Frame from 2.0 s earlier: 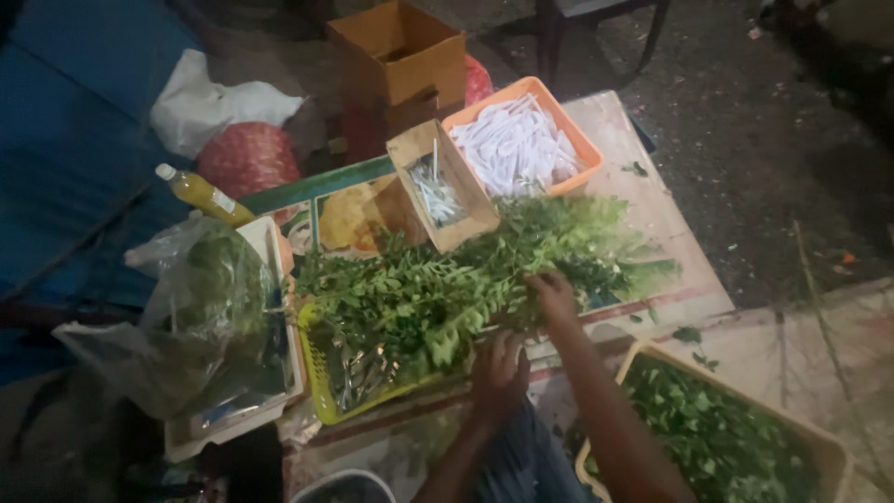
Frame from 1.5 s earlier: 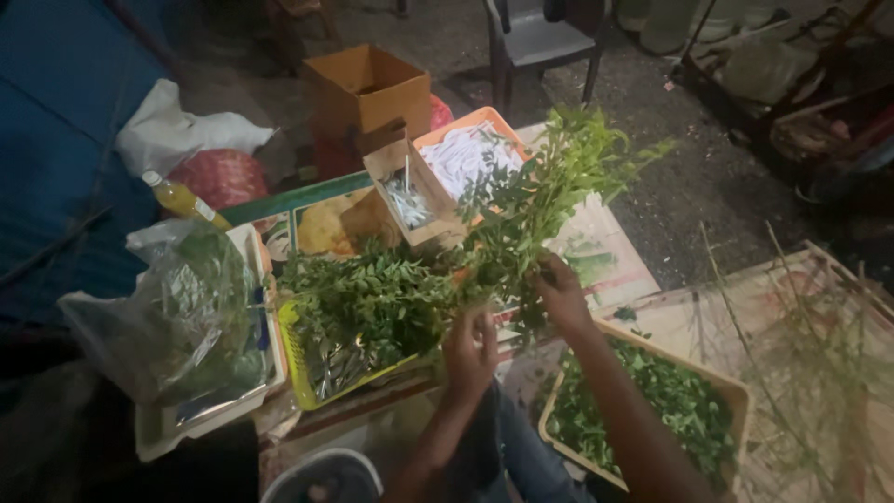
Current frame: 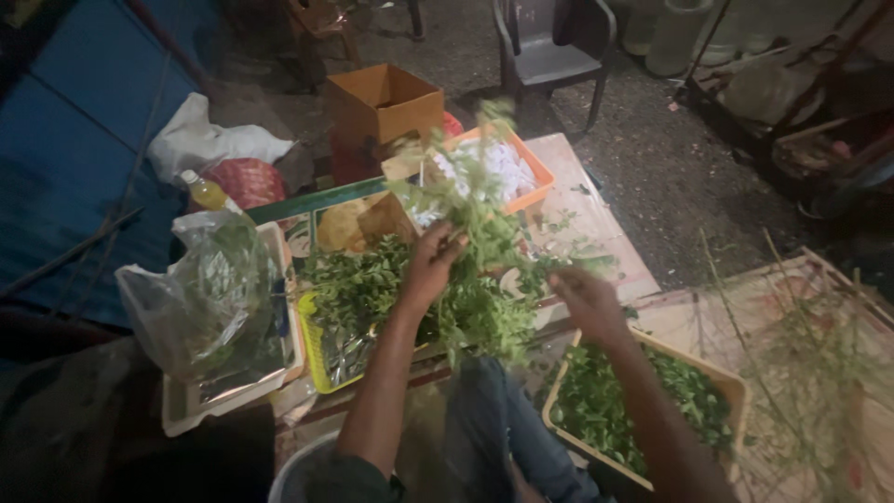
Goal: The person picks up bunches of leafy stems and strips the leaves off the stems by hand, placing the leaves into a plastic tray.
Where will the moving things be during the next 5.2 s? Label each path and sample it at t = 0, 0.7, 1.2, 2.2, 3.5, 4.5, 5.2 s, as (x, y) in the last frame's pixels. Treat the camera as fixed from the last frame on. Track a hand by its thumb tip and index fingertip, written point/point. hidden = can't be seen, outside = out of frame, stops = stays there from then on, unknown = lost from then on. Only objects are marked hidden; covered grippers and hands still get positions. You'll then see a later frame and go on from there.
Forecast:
leafy curry leaf branch: (475, 245) (556, 287) (571, 306) (574, 337) (560, 334) (580, 330) (583, 326)
left hand: (465, 240)/(461, 228) (563, 275)/(563, 233) (599, 279)/(608, 263) (586, 290)/(608, 259) (574, 282)/(571, 271) (601, 273)/(599, 272) (613, 297)/(617, 290)
right hand: (552, 281)/(554, 276) (582, 285)/(593, 266) (590, 318)/(599, 312) (600, 358)/(600, 346) (663, 413)/(663, 401) (649, 385)/(649, 390) (595, 333)/(602, 304)

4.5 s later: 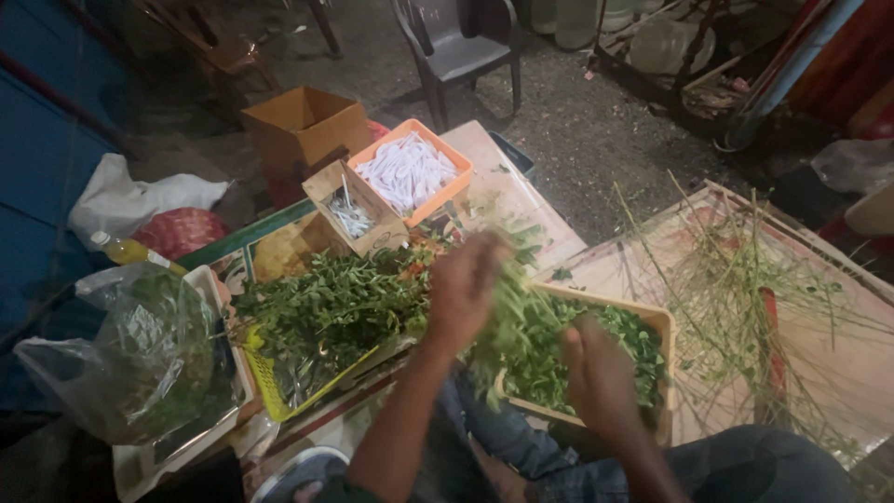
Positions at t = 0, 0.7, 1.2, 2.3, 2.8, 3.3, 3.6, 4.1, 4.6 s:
leafy curry leaf branch: (503, 300) (504, 296) (473, 292) (475, 305) (446, 289) (468, 293) (467, 310) (402, 282) (459, 306)
left hand: (498, 243)/(501, 242) (505, 260)/(511, 254) (439, 243)/(443, 220) (461, 287)/(463, 261) (416, 238)/(406, 222) (463, 262)/(463, 234) (465, 275)/(469, 247) (375, 225)/(381, 204) (454, 253)/(445, 222)
right hand: (572, 337)/(575, 342) (512, 299)/(512, 271) (591, 349)/(595, 325) (506, 316)/(510, 311) (613, 335)/(612, 332) (507, 314)/(512, 292) (484, 310)/(484, 293) (592, 364)/(598, 344) (600, 337)/(601, 327)

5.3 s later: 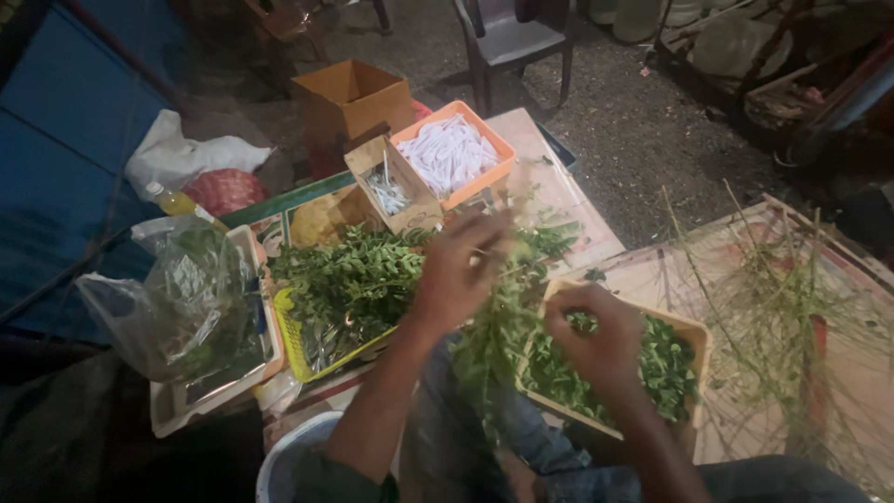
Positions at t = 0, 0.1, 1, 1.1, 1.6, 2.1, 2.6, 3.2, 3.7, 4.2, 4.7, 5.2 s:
leafy curry leaf branch: (500, 305) (495, 295) (501, 292) (491, 280) (510, 289) (493, 282) (508, 291) (494, 291) (457, 254) (518, 282) (475, 255) (482, 262)
left hand: (505, 246)/(513, 214) (504, 239)/(501, 209) (508, 254)/(500, 232) (488, 240)/(480, 220) (501, 261)/(508, 245) (479, 240)/(485, 224) (496, 258)/(510, 236) (475, 241)/(481, 224) (449, 213)/(448, 181) (537, 256)/(537, 225) (468, 217)/(470, 188) (495, 225)/(484, 183)
right hand: (555, 313)/(557, 302) (594, 324)/(597, 312) (544, 350)/(546, 346) (580, 375)/(579, 364) (560, 315)/(563, 294) (579, 350)/(582, 341) (549, 318)/(546, 295) (590, 355)/(592, 343) (607, 355)/(610, 341) (521, 293)/(525, 273) (561, 329)/(561, 316) (537, 301)/(540, 274)

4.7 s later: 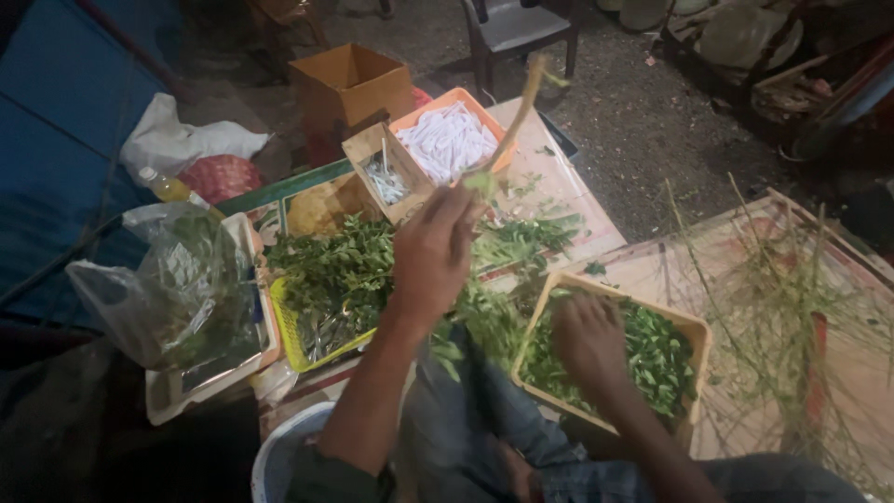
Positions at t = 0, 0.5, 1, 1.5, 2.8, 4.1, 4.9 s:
leafy curry leaf branch: (475, 251) (483, 258) (435, 245) (506, 253) (498, 254) (446, 240) (493, 260)
left hand: (468, 213)/(471, 184) (496, 221)/(485, 179) (433, 188)/(417, 149) (532, 245)/(515, 202) (508, 237)/(503, 202) (444, 199)/(437, 183) (509, 235)/(491, 211)
right hand: (562, 325)/(562, 312) (538, 297)/(541, 271) (582, 339)/(583, 325) (511, 289)/(516, 264) (511, 307)/(515, 280) (590, 309)/(587, 294) (517, 314)/(529, 293)

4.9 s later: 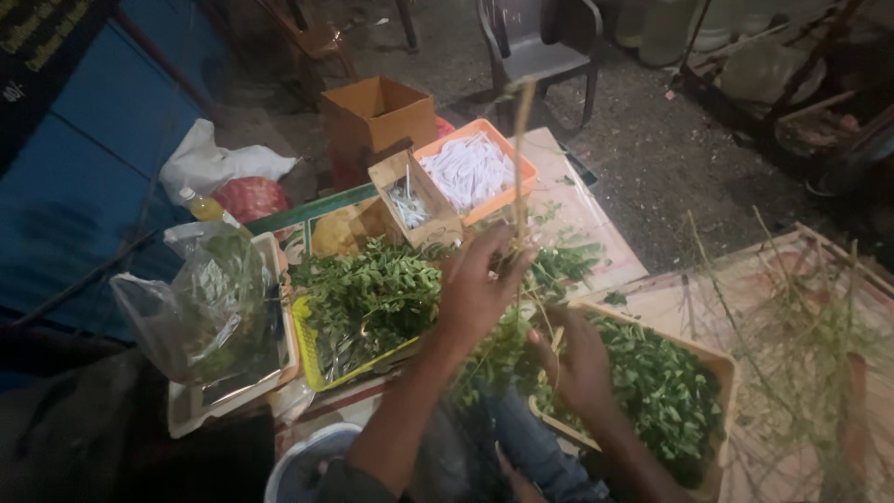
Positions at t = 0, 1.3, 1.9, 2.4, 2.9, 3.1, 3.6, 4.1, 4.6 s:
leafy curry leaf branch: (514, 279) (503, 274) (502, 253) (590, 278) (611, 267) (561, 239) (552, 218) (615, 256) (555, 242)
left hand: (532, 255)/(515, 231) (517, 257)/(506, 238) (518, 240)/(505, 220) (605, 271)/(589, 244) (623, 292)/(623, 279) (580, 243)/(570, 242) (565, 234)/(557, 214) (617, 267)/(609, 247) (562, 235)/(544, 231)
right hand: (535, 334)/(548, 314) (593, 395)/(590, 402) (711, 359)/(712, 361) (658, 375)/(661, 363) (619, 344)/(624, 333) (613, 367)/(624, 377) (640, 366)/(655, 350) (595, 292)/(602, 277) (629, 386)/(632, 382)

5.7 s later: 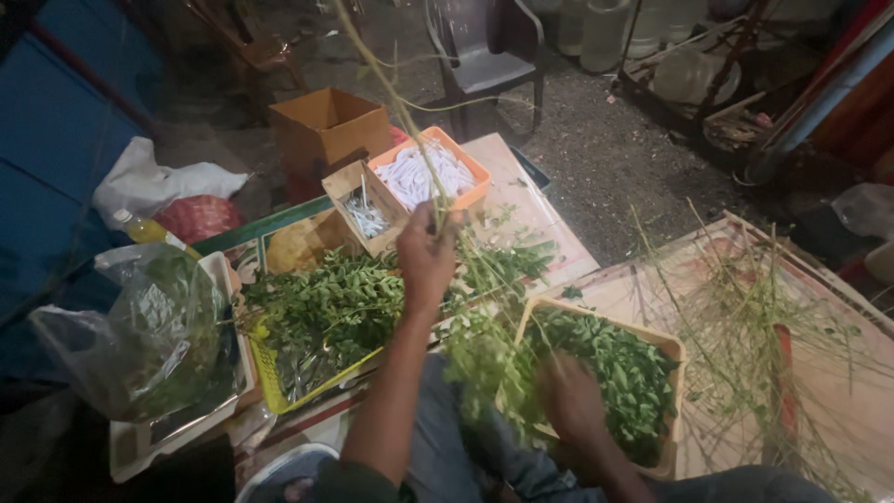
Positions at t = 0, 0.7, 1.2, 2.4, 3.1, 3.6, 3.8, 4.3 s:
leafy curry leaf branch: (454, 238) (534, 274) (476, 271) (405, 283) (504, 301) (444, 297) (451, 281) (514, 294)
left hand: (457, 214)/(453, 209) (545, 274)/(535, 250) (468, 244)/(470, 235) (387, 226)/(388, 216) (491, 265)/(512, 259) (423, 257)/(424, 259) (451, 265)/(446, 272) (522, 300)/(504, 299)
right hand: (547, 382)/(548, 367) (519, 323)/(524, 303) (559, 379)/(563, 378) (571, 431)/(576, 400) (528, 354)/(521, 353) (593, 398)/(592, 390) (626, 371)/(624, 363) (509, 350)/(523, 330)

